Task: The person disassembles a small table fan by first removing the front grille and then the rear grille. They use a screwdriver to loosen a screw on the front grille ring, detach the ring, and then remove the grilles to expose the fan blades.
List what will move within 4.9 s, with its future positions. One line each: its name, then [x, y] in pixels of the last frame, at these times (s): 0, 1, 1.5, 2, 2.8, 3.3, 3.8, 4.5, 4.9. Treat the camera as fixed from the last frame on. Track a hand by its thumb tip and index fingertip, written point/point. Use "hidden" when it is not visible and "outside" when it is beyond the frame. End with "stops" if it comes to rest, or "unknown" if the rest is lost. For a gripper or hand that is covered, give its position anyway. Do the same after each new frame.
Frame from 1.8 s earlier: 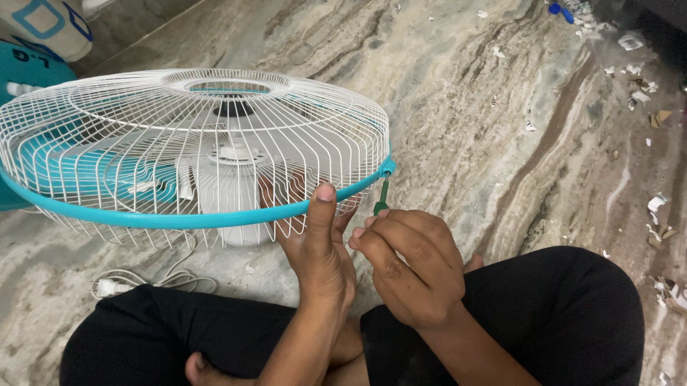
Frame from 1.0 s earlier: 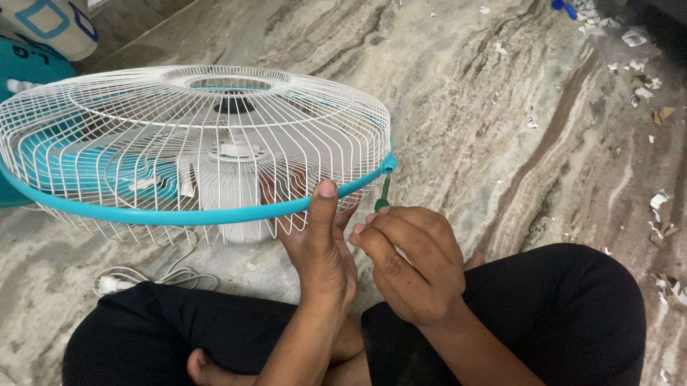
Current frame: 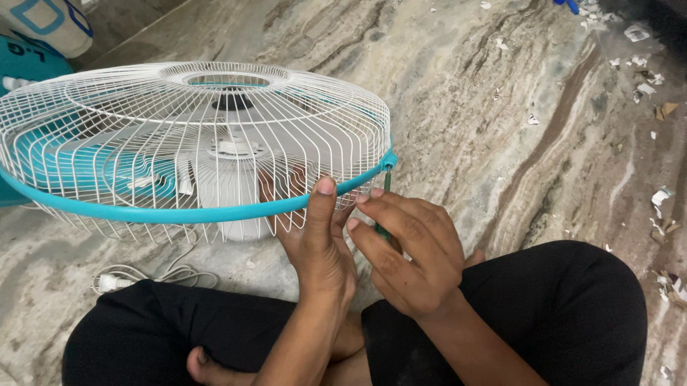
left hand: [330, 184]/[286, 164] [328, 183]/[295, 158] [334, 179]/[290, 161] [331, 187]/[302, 167] [333, 190]/[297, 166] [333, 189]/[292, 167] [331, 190]/[288, 167] [333, 190]/[297, 168] [333, 186]/[305, 167]
right hand: [367, 236]/[355, 222] [355, 234]/[346, 218] [343, 235]/[350, 222] [337, 243]/[338, 226] [349, 241]/[346, 229] [340, 244]/[342, 229] [344, 247]/[346, 232] [337, 245]/[339, 230] [329, 245]/[334, 225]

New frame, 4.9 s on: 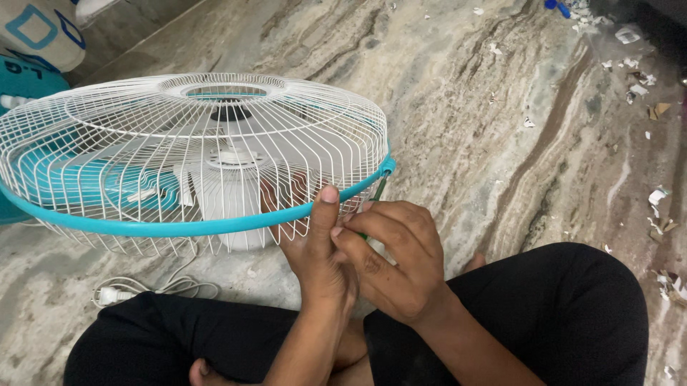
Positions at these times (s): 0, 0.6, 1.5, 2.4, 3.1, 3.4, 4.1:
left hand: [331, 192]/[304, 173] [332, 190]/[292, 169] [332, 190]/[287, 169] [334, 193]/[284, 168] [329, 197]/[289, 173] [330, 195]/[292, 176] [332, 193]/[300, 171]
right hand: [328, 251]/[333, 231] [352, 236]/[353, 229] [336, 250]/[350, 235] [353, 245]/[359, 244] [346, 250]/[345, 240] [329, 270]/[340, 244] [345, 250]/[339, 235]

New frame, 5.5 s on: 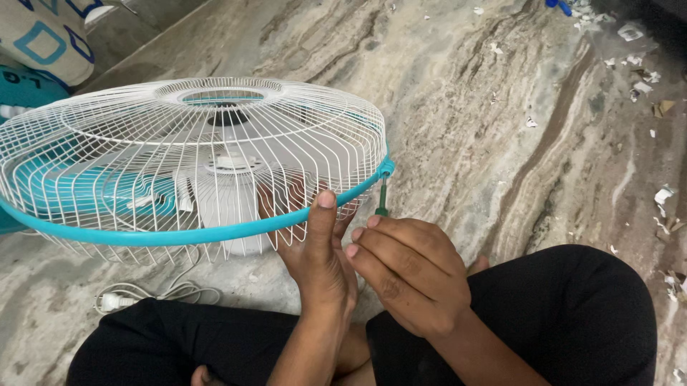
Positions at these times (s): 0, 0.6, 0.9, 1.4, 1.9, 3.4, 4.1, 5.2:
right hand: [354, 255]/[349, 242] [346, 253]/[348, 239] [343, 260]/[343, 244] [345, 257]/[346, 246] [345, 258]/[347, 240] [340, 268]/[354, 236] [341, 260]/[348, 242] [351, 251]/[348, 238]

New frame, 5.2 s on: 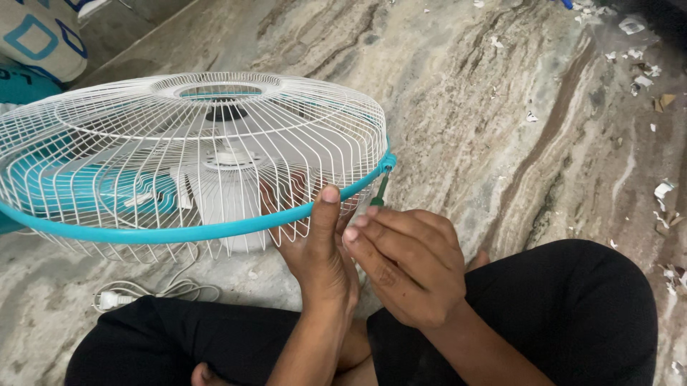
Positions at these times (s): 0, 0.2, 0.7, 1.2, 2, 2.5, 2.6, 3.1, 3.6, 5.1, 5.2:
right hand: [352, 247]/[349, 233] [356, 246]/[343, 229] [379, 236]/[367, 226] [341, 251]/[348, 230] [353, 247]/[354, 234] [332, 264]/[344, 240] [343, 257]/[351, 238] [334, 269]/[347, 247] [336, 270]/[347, 247] [347, 261]/[357, 246] [355, 247]/[352, 237]

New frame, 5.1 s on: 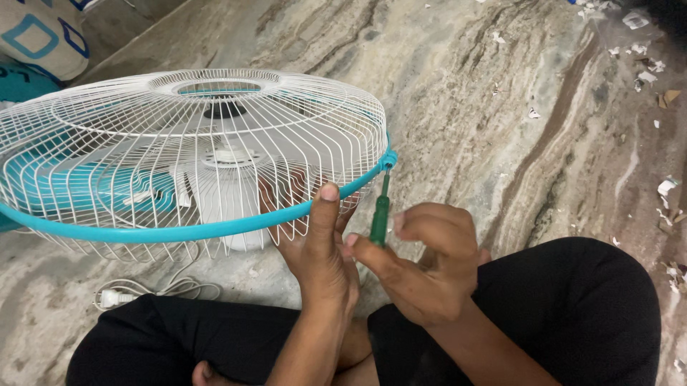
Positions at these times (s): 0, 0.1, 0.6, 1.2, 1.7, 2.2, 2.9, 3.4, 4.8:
green-handled screwdriver: [382, 206] [384, 207] [380, 205] [384, 206] [384, 200] [391, 199] [411, 215] [404, 231] [389, 223]
left hand: [334, 188]/[279, 171] [334, 190]/[277, 170] [331, 191]/[284, 170] [333, 190]/[278, 172] [333, 191]/[284, 168] [333, 194]/[282, 168] [338, 197]/[287, 179] [338, 195]/[295, 173] [336, 197]/[285, 176]
right hand: [345, 259]/[355, 244] [353, 245]/[349, 235] [332, 255]/[342, 240] [337, 261]/[352, 240] [375, 232]/[356, 223] [384, 226]/[371, 226] [388, 235]/[394, 233] [379, 259]/[379, 255] [375, 249]/[359, 245]

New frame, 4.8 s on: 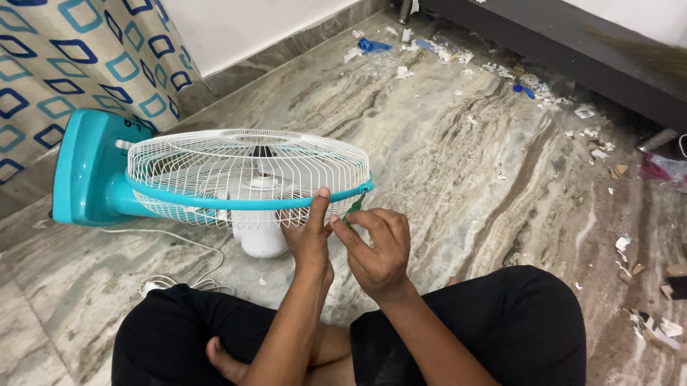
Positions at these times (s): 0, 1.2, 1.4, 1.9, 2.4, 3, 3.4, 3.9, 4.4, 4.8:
right hand: [347, 226]/[334, 216] [350, 224]/[336, 213] [345, 226]/[330, 214] [345, 226]/[335, 215] [350, 223]/[338, 211] [350, 225]/[338, 215] [342, 227]/[337, 220] [327, 236]/[327, 215] [352, 229]/[332, 214] [351, 225]/[336, 213]

